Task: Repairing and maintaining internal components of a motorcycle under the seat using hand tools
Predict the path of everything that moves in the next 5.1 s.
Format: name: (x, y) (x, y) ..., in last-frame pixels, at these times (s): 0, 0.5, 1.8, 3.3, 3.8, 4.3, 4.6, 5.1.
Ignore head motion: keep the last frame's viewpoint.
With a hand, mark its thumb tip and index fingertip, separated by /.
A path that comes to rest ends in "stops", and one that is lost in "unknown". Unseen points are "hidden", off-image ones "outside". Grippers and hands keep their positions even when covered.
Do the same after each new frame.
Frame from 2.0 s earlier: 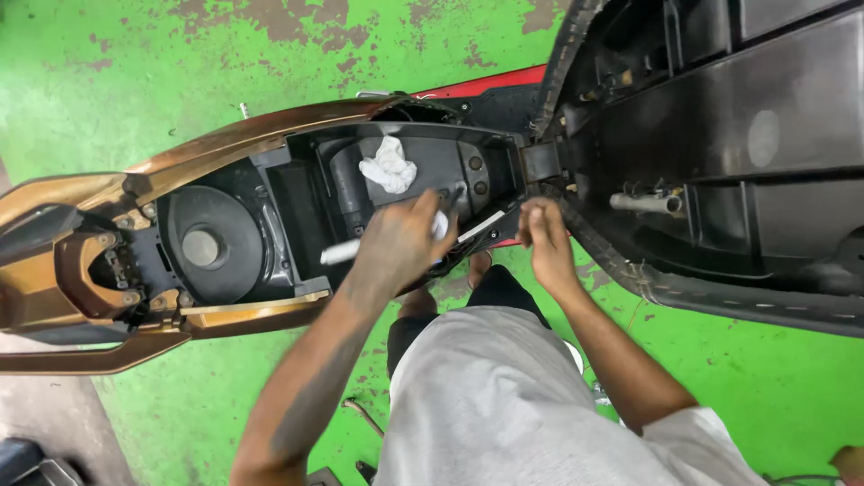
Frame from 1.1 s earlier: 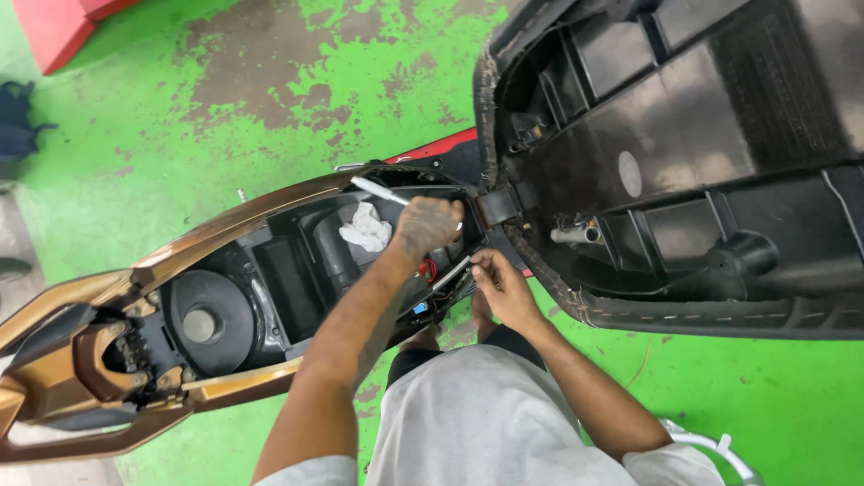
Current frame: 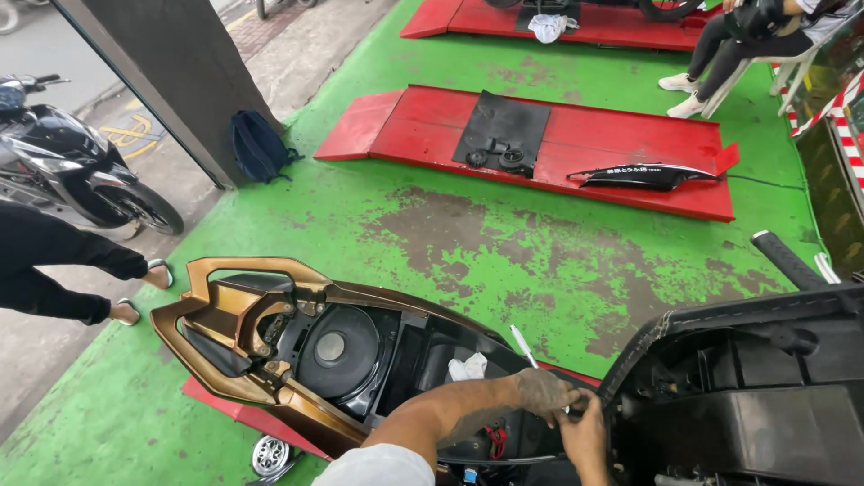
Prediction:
chrome ratchet wrench: (533, 360) (541, 370) (542, 409) (545, 405) (558, 381) (544, 382) (534, 383) (542, 386)
socket extension bar: (572, 409) (552, 407) hidden hidden hidden hidden hidden hidden
left hand: (554, 430)/(578, 400) (550, 393)/(549, 377) (527, 410)/(527, 405) (488, 386)/(488, 386) (561, 417)/(554, 410) unknown
right hand: (556, 408)/(579, 390) (542, 410)/(559, 398) (561, 419)/(549, 398) (558, 403)/(553, 391) unknown

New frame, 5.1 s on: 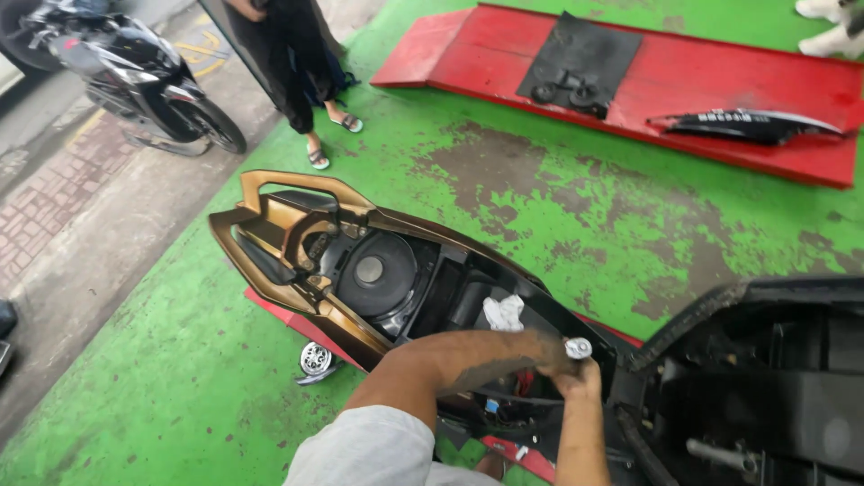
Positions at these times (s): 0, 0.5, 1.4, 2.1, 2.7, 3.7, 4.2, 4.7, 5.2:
chrome ratchet wrench: (572, 347) (543, 325) (498, 316) (528, 318) stops
socket extension bar: hidden hidden (567, 361) hidden hidden hidden hidden hidden (512, 344)
left hand: (555, 331)/(553, 322) (551, 339)/(546, 340) (529, 333)/(529, 329) (573, 367)/(577, 362) (563, 360)/(556, 360) (557, 362)/(559, 362) (559, 364)/(560, 364) (549, 361)/(550, 359) (493, 343)/(482, 342)
right hand: (576, 344)/(570, 336) (573, 356)/(565, 355) (573, 364)/(573, 359) (578, 435)/(565, 417) outside outside outside outside (549, 347)/(544, 342)

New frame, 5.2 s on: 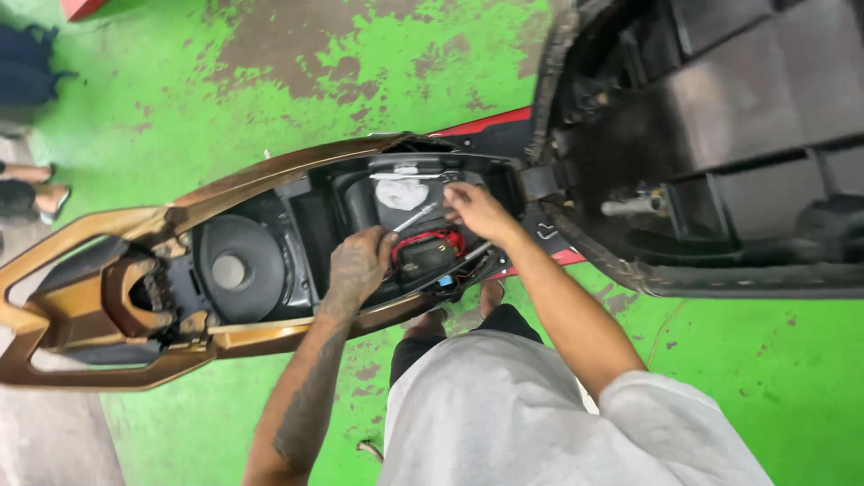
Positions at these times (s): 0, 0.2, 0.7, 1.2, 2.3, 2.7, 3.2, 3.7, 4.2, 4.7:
chrome ratchet wrench: (413, 175) (413, 175) (413, 175) (413, 175) (413, 175) (413, 175) (413, 175) (430, 170) (435, 213) (442, 206)
socket extension bar: (413, 220) (400, 227) (346, 237) (332, 287) hidden hidden hidden (394, 310) (396, 310) (395, 302)
crumpled white rag: (401, 192) (401, 192) (401, 192) (401, 192) (401, 192) (401, 192) (401, 192) (401, 192) (392, 221) (406, 178)
left hand: (393, 235)/(385, 241) (382, 245)/(374, 245) (338, 261)/(331, 260) (319, 316)/(313, 306) (382, 331)/(385, 322) (401, 323)/(402, 310) (423, 304)/(402, 277) (435, 183)/(439, 174) (450, 206)/(452, 201) (432, 213)/(437, 197)
right hand: (446, 195)/(441, 192) (418, 199)/(414, 200) (454, 201)/(452, 200) (447, 244)/(449, 239) (420, 315)/(408, 305) (423, 319)/(416, 303) (396, 318)/(397, 308) (390, 312)/(383, 305) (395, 311)/(386, 301) (390, 307)/(382, 298)

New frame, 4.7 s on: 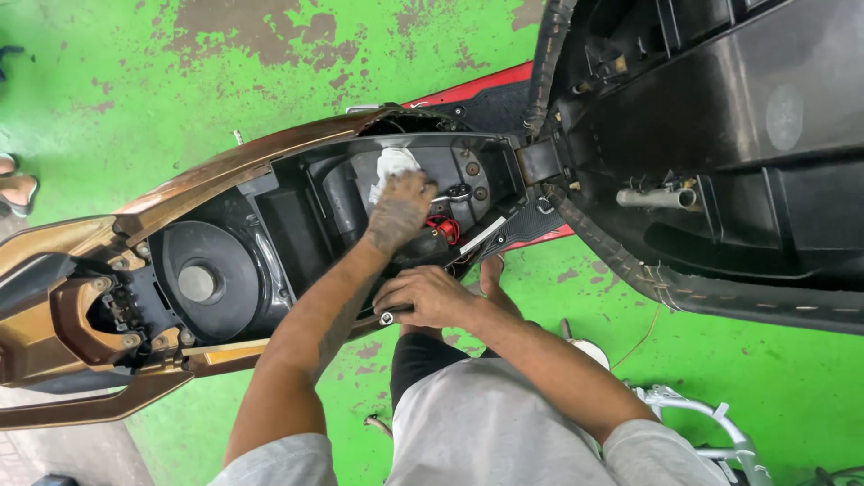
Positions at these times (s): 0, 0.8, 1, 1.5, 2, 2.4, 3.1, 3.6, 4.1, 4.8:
chrome ratchet wrench: (435, 198) (368, 341) (364, 340) (337, 294) (384, 336) (387, 358) (380, 336) (398, 386) (374, 350) (381, 385)
crumpled white rag: (393, 170) (402, 189) stops
left hand: (424, 207)/(428, 189) (368, 337)/(372, 348) (385, 340)/(371, 357) (404, 328)/(368, 325) (403, 326)/(392, 338) (393, 337)/(397, 311) (397, 328)/(394, 311) (392, 336)/(388, 313) (391, 330)/(393, 316) (382, 334)/(394, 318)
right hand: (384, 321)/(375, 312) (390, 325)/(382, 314) (386, 326)/(380, 317) (387, 324)/(389, 315) (393, 318)/(387, 317) (393, 320)/(385, 315) (395, 317)/(394, 317) (387, 319)/(382, 317) stops

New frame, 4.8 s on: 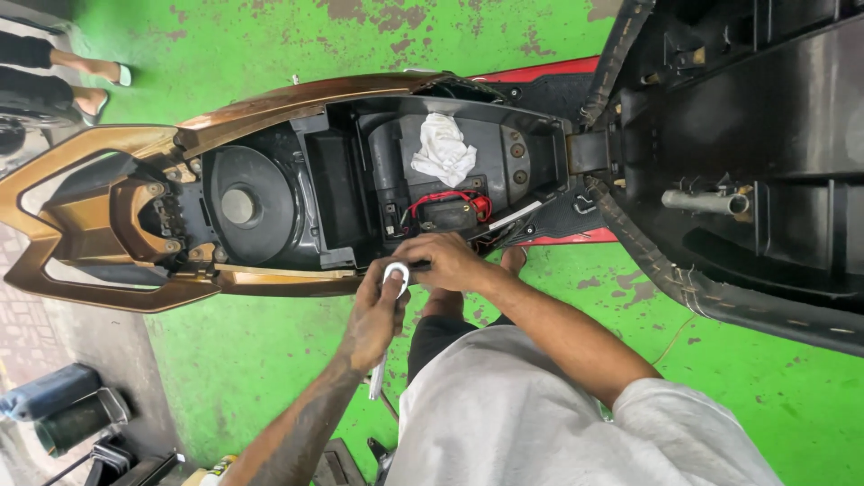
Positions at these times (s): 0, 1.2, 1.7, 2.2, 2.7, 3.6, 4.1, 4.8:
chrome ratchet wrench: (386, 324) (468, 124) stops
socket extension bar: hidden (408, 264) (407, 275) (417, 274) (413, 272) (404, 273) (391, 274) (393, 266)
left hand: (397, 275)/(411, 264) (397, 290)/(405, 277) (378, 295)/(386, 283) (390, 291)/(394, 277) (387, 290)/(389, 281) (375, 289)/(380, 280) (357, 287)/(360, 285) (373, 284)/(371, 279)
right hand: (401, 275)/(395, 269) (422, 271)/(419, 251) (409, 277)/(414, 268) (405, 278)/(409, 267) (406, 280)/(412, 271) (405, 280)/(412, 275) (414, 280)/(416, 262) (484, 247)/(485, 235)

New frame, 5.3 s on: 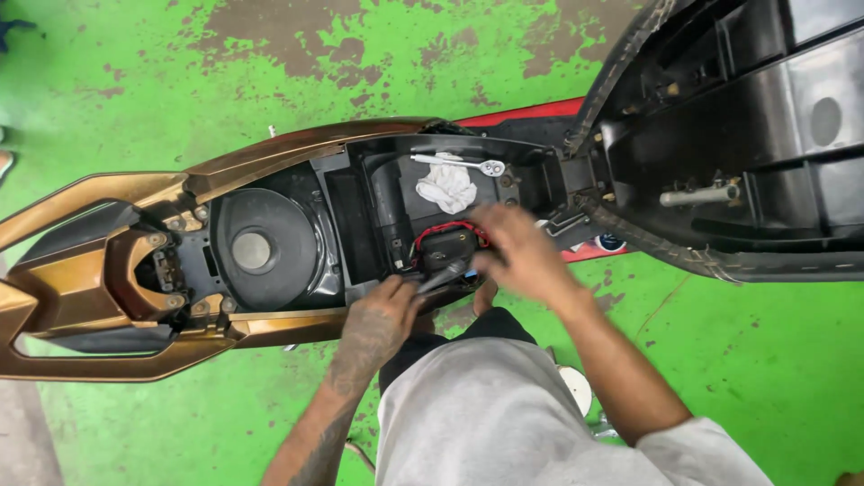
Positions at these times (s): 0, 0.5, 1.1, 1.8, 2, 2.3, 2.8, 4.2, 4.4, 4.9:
chrome ratchet wrench: (459, 163) (456, 165) (466, 225) (488, 313) (467, 311) (421, 335) (374, 306) (314, 176) (307, 161) (347, 139)
socket extension bar: (435, 282) (567, 308) (577, 279) (526, 291) (509, 289) (467, 291) (434, 255) (352, 121) (364, 122) (377, 108)
left hand: (426, 299)/(420, 288) (476, 174)/(475, 169) (500, 224)/(486, 230) (487, 322)/(486, 301) (470, 319)/(469, 301) (437, 332)/(439, 317) (372, 276)/(404, 291) (353, 183)/(338, 146) (356, 157)/(340, 128) (379, 138)/(367, 113)
right hand: (478, 252)/(480, 213) (569, 323)/(565, 318) (580, 290)/(569, 279) (531, 291)/(515, 282) (515, 292)/(503, 278) (480, 291)/(470, 277) (436, 263)/(425, 249) (401, 145)/(389, 107) (401, 148)/(384, 116) (394, 131)/(388, 114)

